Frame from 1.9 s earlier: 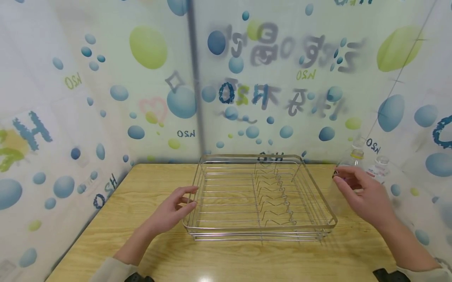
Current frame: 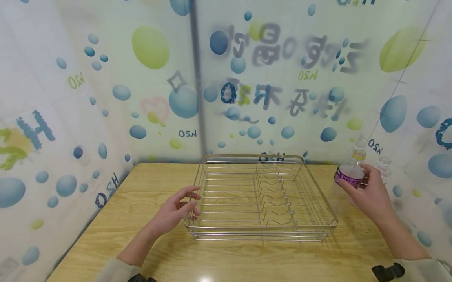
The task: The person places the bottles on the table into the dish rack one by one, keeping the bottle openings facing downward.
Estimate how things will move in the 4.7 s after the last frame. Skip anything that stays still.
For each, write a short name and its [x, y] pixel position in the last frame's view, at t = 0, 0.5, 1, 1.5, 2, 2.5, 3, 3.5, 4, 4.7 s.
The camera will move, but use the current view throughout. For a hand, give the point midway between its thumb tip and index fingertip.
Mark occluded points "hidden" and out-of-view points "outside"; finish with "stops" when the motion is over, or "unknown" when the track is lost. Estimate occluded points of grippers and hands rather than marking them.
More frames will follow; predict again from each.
clear plastic bottle with purple label: [349, 177] [349, 173] [341, 167] [320, 163] [297, 169] [280, 175] [270, 181] [266, 187] [261, 187] [256, 185]
left hand: [195, 195] [195, 195] [195, 195] [194, 195] [194, 195] [192, 190] [214, 180] [241, 185] [236, 191] [226, 193]
right hand: [347, 171] [347, 165] [340, 159] [313, 158] [286, 165] [267, 174] [256, 181] [249, 189] [256, 188] [274, 179]

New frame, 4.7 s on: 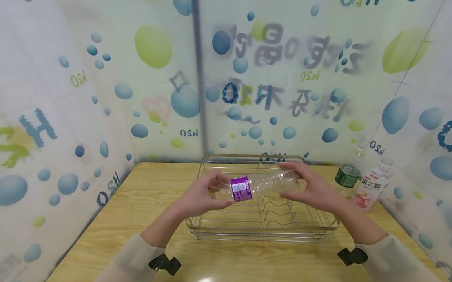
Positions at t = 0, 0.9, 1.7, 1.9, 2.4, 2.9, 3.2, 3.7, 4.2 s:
clear plastic bottle with purple label: [258, 186] [256, 173] [250, 170] [250, 169] [250, 170] [254, 170] [257, 168] [255, 165] [244, 153]
left hand: [228, 192] [240, 183] [242, 178] [242, 177] [242, 179] [220, 179] [197, 181] [190, 192] [196, 196]
right hand: [275, 180] [267, 159] [255, 163] [249, 168] [247, 169] [251, 167] [253, 165] [251, 161] [239, 148]

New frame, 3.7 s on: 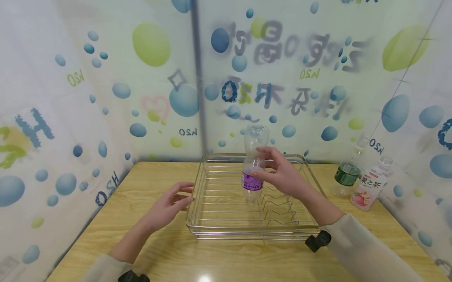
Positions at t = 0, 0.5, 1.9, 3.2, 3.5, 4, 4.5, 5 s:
clear plastic bottle with purple label: [254, 164] [244, 152] [216, 148] [214, 158] stops
right hand: [251, 160] [238, 147] [213, 143] [212, 155] [213, 154] [210, 160] stops

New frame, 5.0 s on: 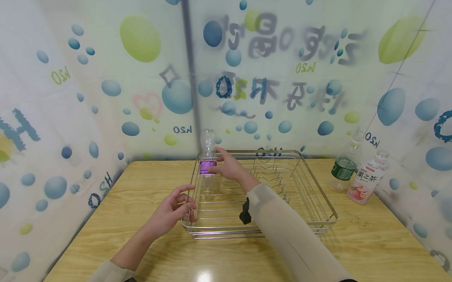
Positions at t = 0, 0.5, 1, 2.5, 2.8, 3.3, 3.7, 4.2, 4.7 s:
right hand: [207, 158] [210, 154] [212, 135] [335, 159] [358, 156] [397, 155] [384, 166] [373, 173] [372, 176]

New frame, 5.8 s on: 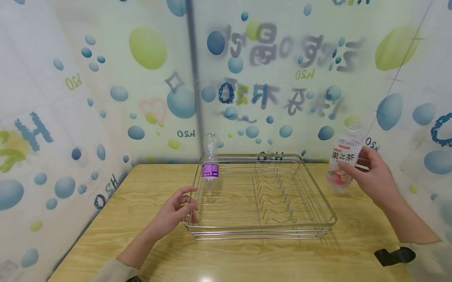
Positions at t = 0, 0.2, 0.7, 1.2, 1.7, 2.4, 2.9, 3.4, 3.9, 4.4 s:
pink and white peach tea bottle: [345, 159] [331, 151] [296, 146] [274, 153] [260, 161] [250, 176] [248, 179] stops
left hand: [192, 197] [192, 197] [192, 197] [192, 196] [203, 180] [235, 176] [231, 180] [224, 181] [224, 183] [233, 188]
right hand: [341, 155] [329, 149] [296, 146] [273, 152] [260, 162] [248, 179] [253, 180] [264, 177] [267, 175] [262, 167]

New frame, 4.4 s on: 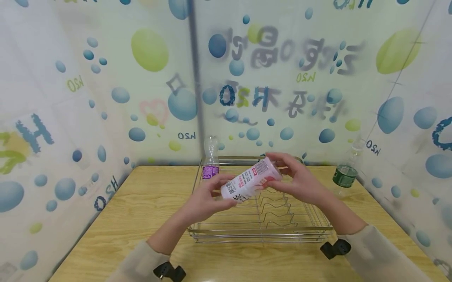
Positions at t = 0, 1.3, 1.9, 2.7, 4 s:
pink and white peach tea bottle: [246, 182] [244, 175] [245, 175] [245, 175] [249, 171]
left hand: [234, 191] [236, 183] [238, 183] [236, 184] [195, 198]
right hand: [263, 169] [249, 170] [244, 173] [244, 173] [250, 169]

